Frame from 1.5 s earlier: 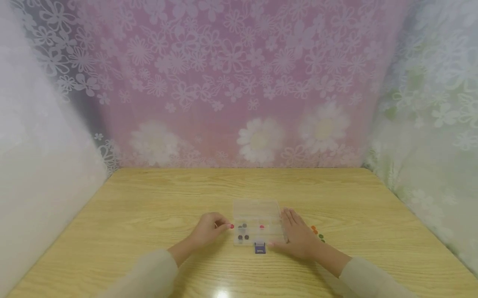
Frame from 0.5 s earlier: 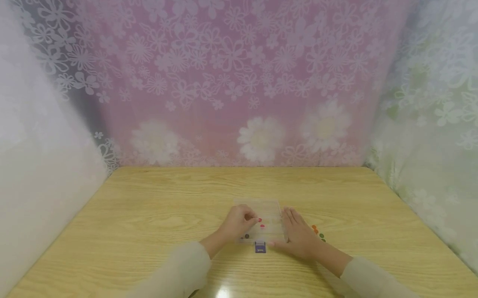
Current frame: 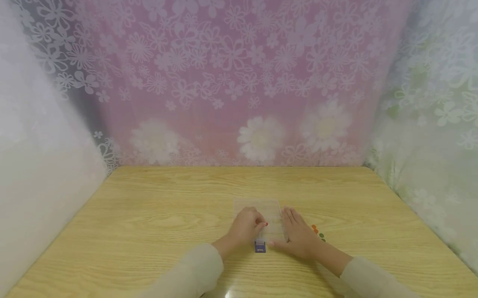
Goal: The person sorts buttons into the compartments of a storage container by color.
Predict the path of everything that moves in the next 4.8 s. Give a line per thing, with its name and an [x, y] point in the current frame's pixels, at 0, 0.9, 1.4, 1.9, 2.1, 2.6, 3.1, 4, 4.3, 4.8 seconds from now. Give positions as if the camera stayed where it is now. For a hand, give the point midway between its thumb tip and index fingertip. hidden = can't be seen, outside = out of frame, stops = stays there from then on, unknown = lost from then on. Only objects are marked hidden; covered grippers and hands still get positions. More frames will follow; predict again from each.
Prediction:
left hand: [270, 224] [254, 217] [249, 220] [249, 221] unknown

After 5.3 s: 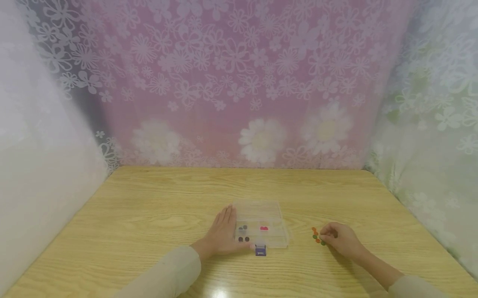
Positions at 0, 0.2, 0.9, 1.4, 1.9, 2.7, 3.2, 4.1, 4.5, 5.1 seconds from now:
green button: hidden [321, 237] [321, 235] [319, 232] [314, 230] [293, 226] [279, 226] [277, 233] stops
right hand: [324, 237] [325, 237] [327, 234] [325, 232] [320, 230] [301, 226] [287, 225] [286, 227] [297, 224] [313, 227]

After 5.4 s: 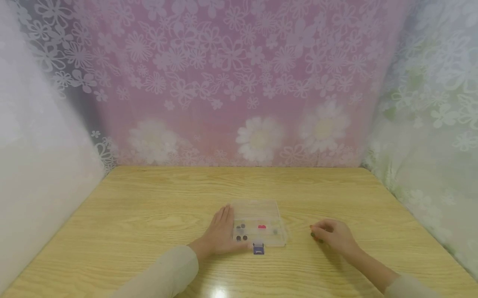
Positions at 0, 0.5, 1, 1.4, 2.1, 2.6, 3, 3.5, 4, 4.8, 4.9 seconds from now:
green button: hidden hidden [320, 240] [320, 240] [318, 236] [314, 231] [307, 228] [294, 225] [280, 223] [274, 224] [274, 225]
right hand: [316, 229] [321, 236] [323, 239] [323, 240] [324, 236] [320, 233] [313, 229] [301, 226] [288, 224] [281, 223] [281, 223]

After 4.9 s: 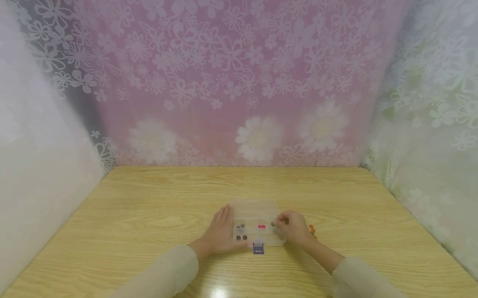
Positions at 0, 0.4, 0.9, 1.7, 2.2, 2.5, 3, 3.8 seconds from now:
green button: [312, 234] [312, 234] [312, 234] [312, 234] [311, 234] [310, 234] [309, 234] [303, 228]
right hand: [280, 223] [281, 222] [296, 219] [315, 230] [315, 231] [314, 233] [314, 234] [309, 228]

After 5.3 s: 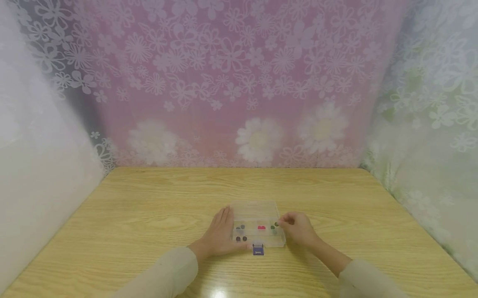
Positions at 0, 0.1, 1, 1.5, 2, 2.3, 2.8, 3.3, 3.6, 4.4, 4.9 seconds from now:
right hand: [284, 224] [284, 224] [284, 225] [288, 222] [303, 223] [312, 228] [318, 236] [318, 238] [318, 238] [319, 235] [315, 233]

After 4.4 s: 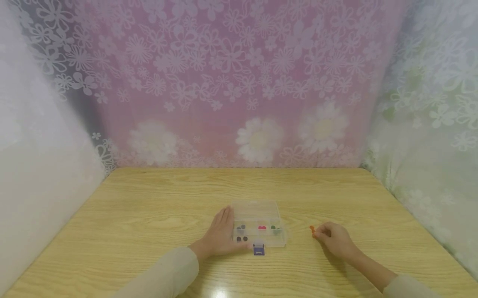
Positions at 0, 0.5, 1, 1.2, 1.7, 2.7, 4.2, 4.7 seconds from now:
orange button: [314, 235] [309, 233] [299, 229] [295, 228] [284, 227] [275, 237] stops
right hand: [319, 235] [315, 233] [305, 230] [302, 228] [290, 227] [281, 236] [304, 226] [312, 223]

